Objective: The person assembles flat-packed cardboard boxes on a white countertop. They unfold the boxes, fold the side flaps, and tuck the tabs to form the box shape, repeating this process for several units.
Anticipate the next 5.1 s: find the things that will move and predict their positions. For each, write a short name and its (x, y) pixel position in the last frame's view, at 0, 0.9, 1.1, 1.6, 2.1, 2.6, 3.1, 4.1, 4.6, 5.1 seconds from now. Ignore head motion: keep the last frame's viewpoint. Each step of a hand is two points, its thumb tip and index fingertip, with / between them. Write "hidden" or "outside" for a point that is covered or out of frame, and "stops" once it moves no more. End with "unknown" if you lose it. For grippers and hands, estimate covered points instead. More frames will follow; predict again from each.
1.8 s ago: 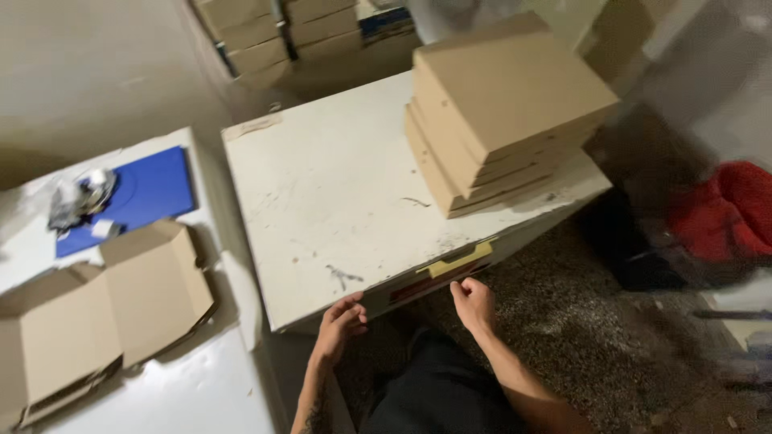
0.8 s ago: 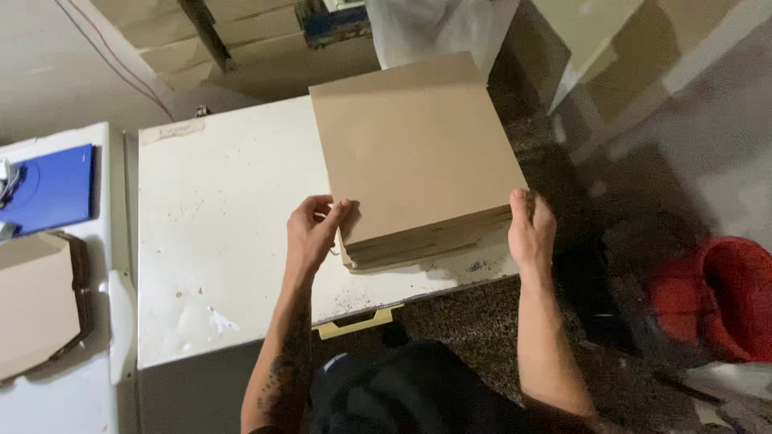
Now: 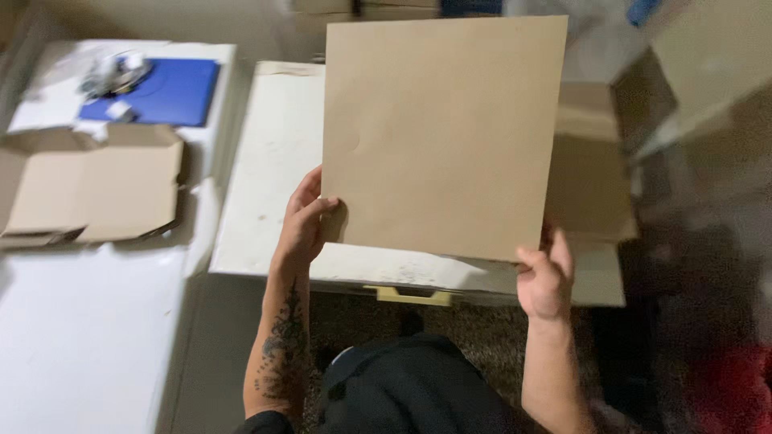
brown cardboard pizza box lid: (439, 139) (90, 357) (82, 372) (36, 365) outside outside (48, 413) (82, 386) (78, 386) (74, 387)
left hand: (337, 202)/(334, 162) outside outside outside outside outside outside outside (153, 340)/(148, 339) (155, 335)/(156, 332)
right hand: (510, 244)/(536, 209) (149, 326)/(148, 308) (131, 329)/(137, 311) (91, 307)/(105, 288) outside outside (50, 329)/(34, 337) (176, 311)/(153, 316) (162, 317)/(153, 319) (151, 316)/(152, 318)

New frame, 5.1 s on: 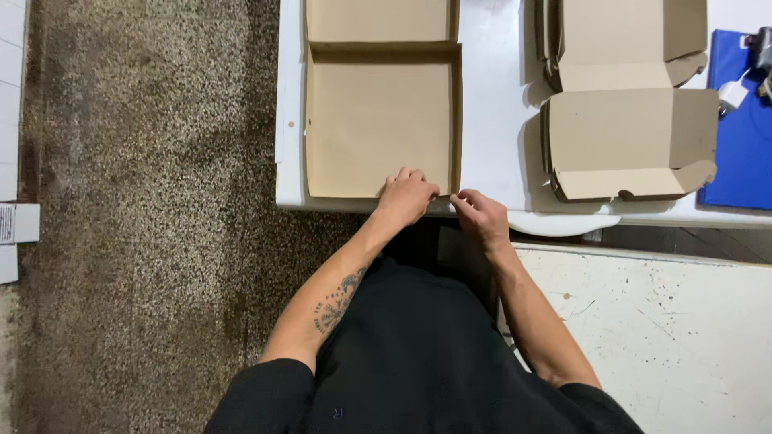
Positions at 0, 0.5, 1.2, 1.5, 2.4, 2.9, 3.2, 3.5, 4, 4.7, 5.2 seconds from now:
left hand: (433, 198)/(435, 195) (434, 193)/(435, 193) (322, 197)/(335, 188) (313, 206)/(315, 196) (307, 199)/(310, 193) (303, 192)/(305, 184) (307, 187)/(307, 184) (302, 193)/(304, 184) (299, 185)/(303, 184) (306, 178)/(301, 169) (439, 162)/(420, 123)
right hand: (457, 201)/(454, 202) (458, 196)/(452, 198) (466, 207)/(455, 192) (395, 210)/(385, 198) (374, 199)/(374, 195) (367, 200)/(372, 198) (365, 200)/(371, 198) (366, 200)/(372, 198) (365, 200)/(370, 198) (427, 164)/(426, 157) (460, 131)/(462, 118)

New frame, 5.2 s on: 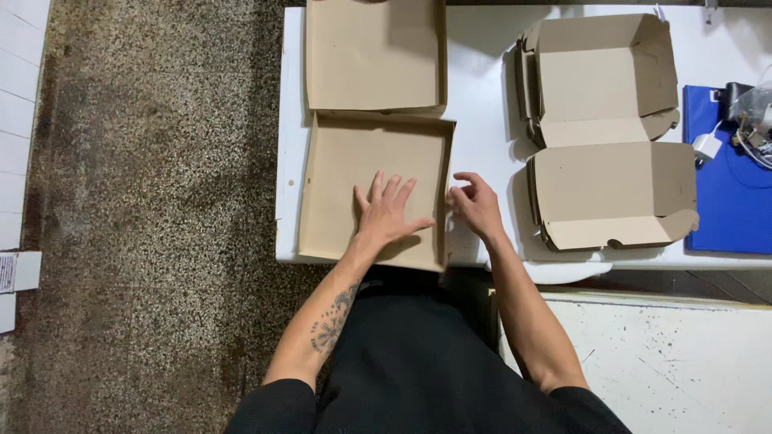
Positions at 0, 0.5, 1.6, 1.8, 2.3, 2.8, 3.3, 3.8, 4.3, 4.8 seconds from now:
brown cardboard pizza box lid: (378, 189) (374, 205) (358, 176) (357, 176) (356, 178) stops
left hand: (433, 221)/(413, 182) (385, 260)/(413, 213) (408, 253)/(414, 238) (409, 251)/(413, 237) (409, 251)/(411, 240) (413, 268)/(402, 254) (402, 198)/(400, 195) (424, 157)/(419, 130) stops
right hand: (452, 189)/(453, 176) (472, 200)/(460, 179) (429, 246)/(435, 220) (424, 249)/(435, 211) (421, 252)/(437, 207) (437, 235)/(440, 208) (427, 126)/(427, 121) (424, 116)/(425, 116) stops

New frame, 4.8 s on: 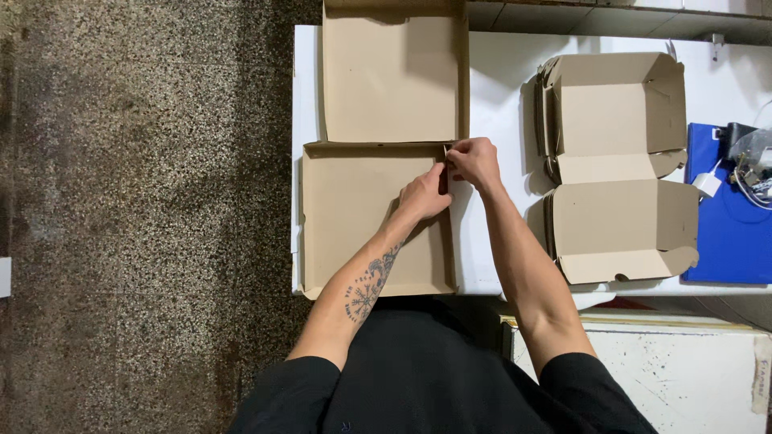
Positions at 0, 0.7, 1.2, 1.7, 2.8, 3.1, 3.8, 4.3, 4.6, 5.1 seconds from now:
brown cardboard pizza box lid: (375, 219) (378, 219) (380, 219) (376, 218) (381, 228) (380, 231) (390, 239) (453, 241) (562, 339) (636, 406)
left hand: (447, 199)/(442, 166) (443, 166)/(445, 156) (453, 177)/(447, 158) (451, 168)/(445, 161) (457, 222)/(456, 202) (466, 248)/(460, 224) (318, 254)/(302, 235) (371, 243)/(376, 238) (492, 327)/(516, 296) (585, 352)/(600, 337)
right hand: (449, 154)/(445, 154) (452, 153)/(452, 151) (458, 149)/(458, 146) (448, 154)/(448, 155) (462, 167)/(461, 157) (468, 166)/(468, 157) (467, 261)/(471, 258) (506, 338)/(527, 322) outside outside

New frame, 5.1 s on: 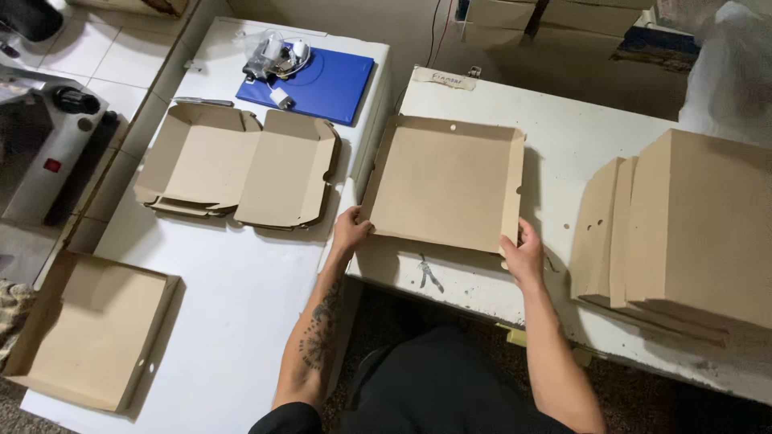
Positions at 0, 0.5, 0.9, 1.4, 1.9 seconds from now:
brown cardboard pizza box lid: (444, 187) (453, 175) (449, 165) stops
left hand: (373, 226)/(368, 209) (379, 207)/(376, 195) (373, 203)/(356, 195) (238, 304)/(220, 303) (108, 425)/(106, 425)
right hand: (502, 240)/(520, 221) (506, 231)/(507, 218) (510, 221)/(510, 215) (357, 272)/(350, 272) (246, 327)/(237, 326)

